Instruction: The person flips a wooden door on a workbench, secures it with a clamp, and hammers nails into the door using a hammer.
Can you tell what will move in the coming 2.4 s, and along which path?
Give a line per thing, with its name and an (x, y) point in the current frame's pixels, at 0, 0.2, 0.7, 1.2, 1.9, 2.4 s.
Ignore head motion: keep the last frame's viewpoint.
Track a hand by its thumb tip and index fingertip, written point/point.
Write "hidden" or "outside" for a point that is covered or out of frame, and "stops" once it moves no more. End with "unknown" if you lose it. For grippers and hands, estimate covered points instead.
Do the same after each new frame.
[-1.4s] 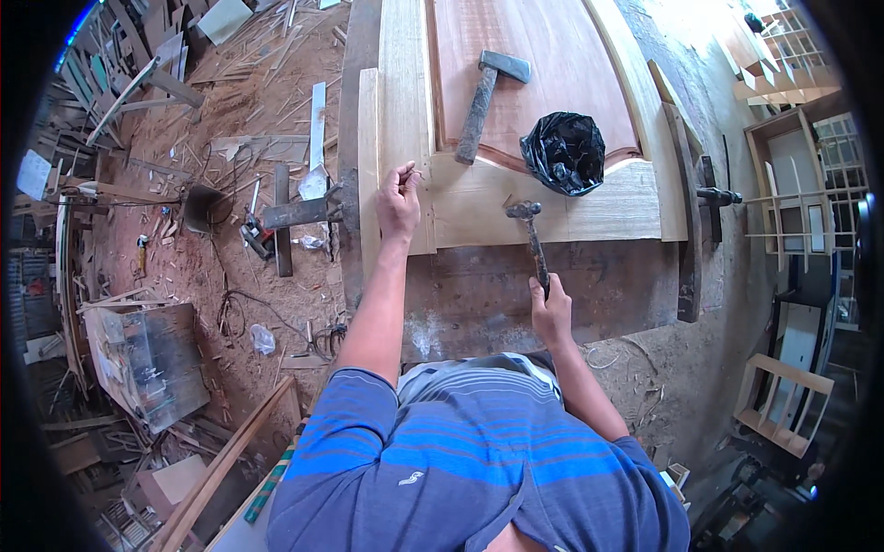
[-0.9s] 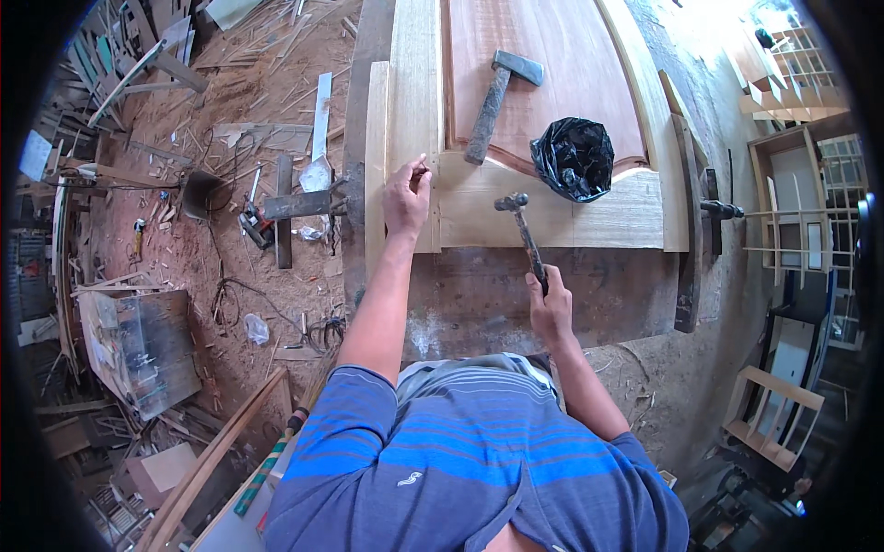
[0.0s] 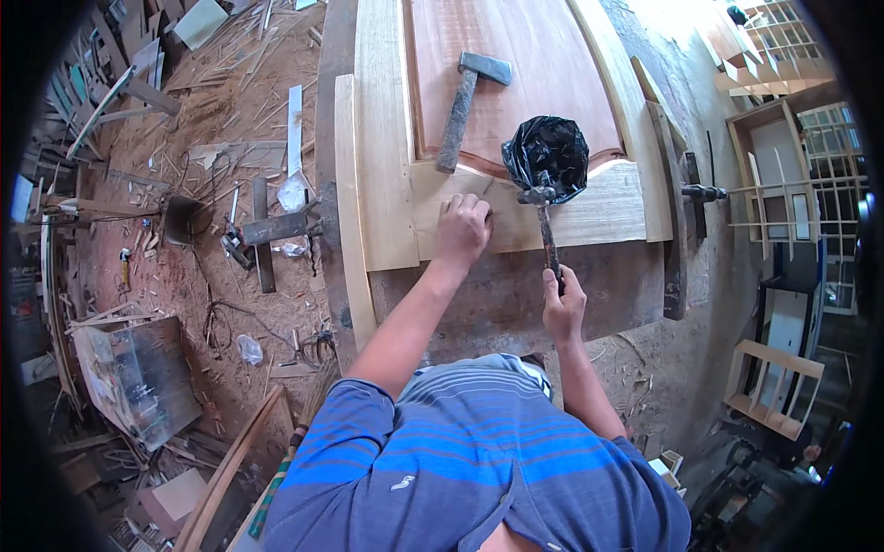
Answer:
small ball-peen hammer: (544, 228) (535, 223) (506, 222) (470, 192) (429, 154) (425, 177)
left hand: (489, 223)/(487, 211) (469, 208)/(466, 201) (398, 177)/(395, 173) (404, 180)/(398, 172) (406, 184)/(392, 170) (407, 185)/(390, 171)
right hand: (548, 270)/(548, 270) (541, 266)/(543, 265) (518, 264)/(520, 262) (491, 235)/(499, 223) (461, 205)/(454, 168) (467, 212)/(450, 181)

